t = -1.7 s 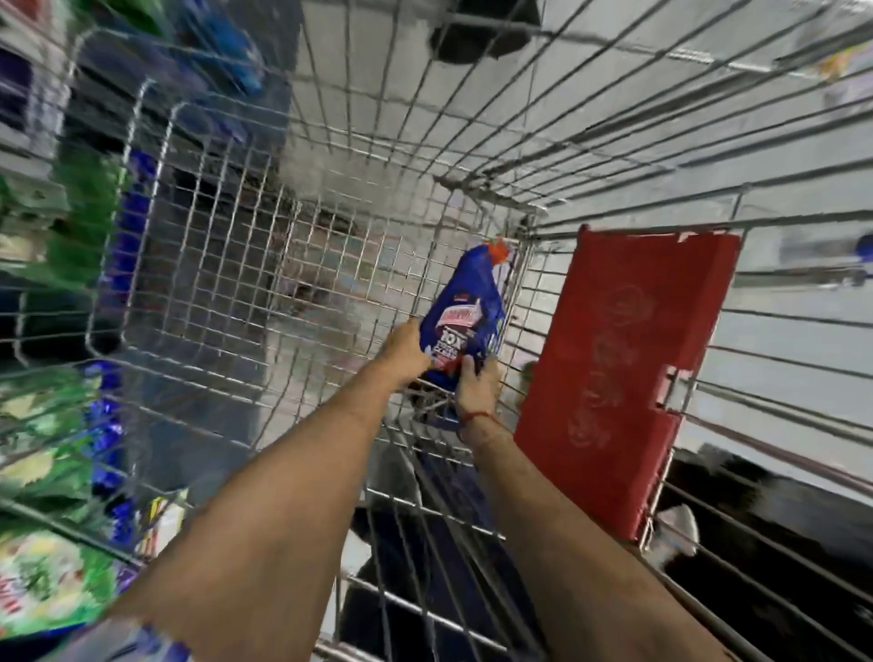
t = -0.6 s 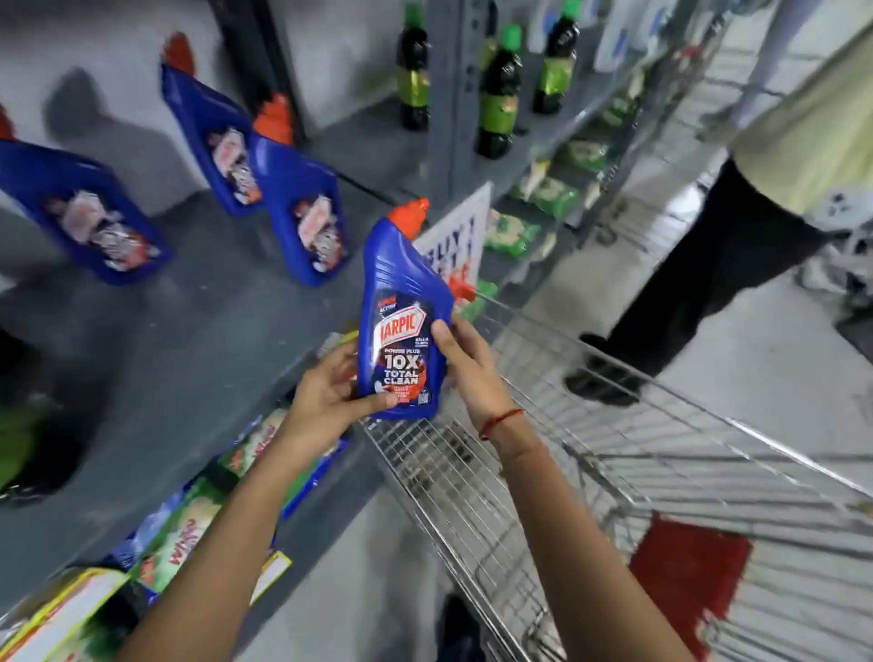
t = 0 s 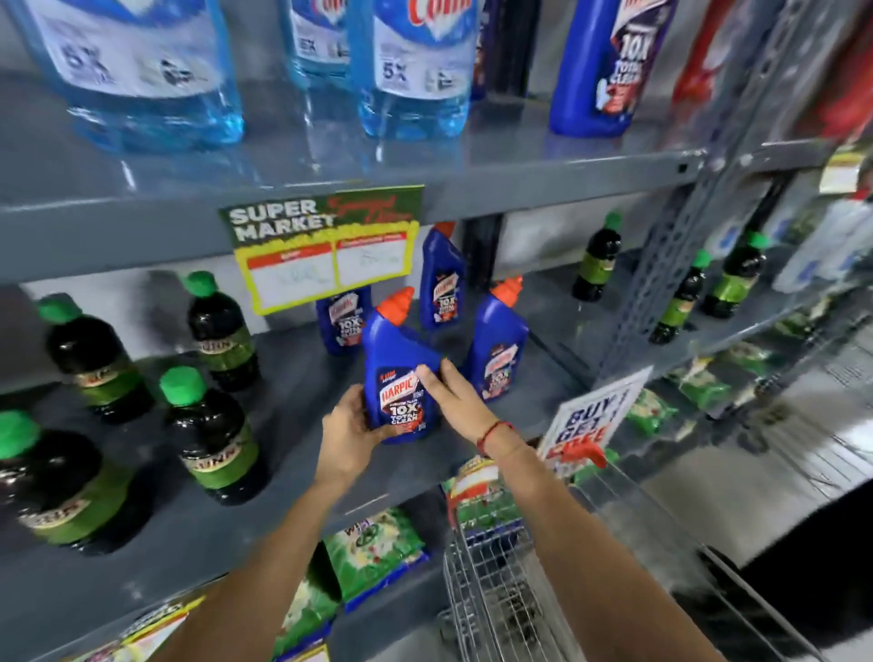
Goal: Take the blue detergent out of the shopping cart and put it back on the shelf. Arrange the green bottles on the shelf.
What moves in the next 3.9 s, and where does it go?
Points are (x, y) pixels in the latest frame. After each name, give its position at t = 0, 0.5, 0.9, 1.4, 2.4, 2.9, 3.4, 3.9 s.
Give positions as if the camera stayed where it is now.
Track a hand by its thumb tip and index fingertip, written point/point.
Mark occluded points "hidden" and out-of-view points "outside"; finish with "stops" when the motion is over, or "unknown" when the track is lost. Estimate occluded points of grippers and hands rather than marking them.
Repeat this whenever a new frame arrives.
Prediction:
dark Sunny bottle with green cap: (61, 489) (61, 489) (61, 489) (61, 489) (61, 489) (61, 489) (57, 492) (41, 497)
dark Sunny bottle with green cap: (214, 438) (214, 438) (214, 438) (214, 438) (214, 438) (214, 438) (215, 440) (163, 459)
left hand: (410, 433)/(383, 393) (393, 440)/(375, 421) (407, 436)/(378, 419) (410, 435)/(380, 416) (367, 466)/(348, 441) (127, 539)/(28, 532) (126, 536)/(72, 509) outside
right hand: (416, 372)/(412, 361) (442, 390)/(468, 377) (455, 394)/(516, 363) (457, 392)/(502, 363) (457, 422)/(507, 400) (206, 518)/(266, 442) (205, 507)/(255, 447) outside

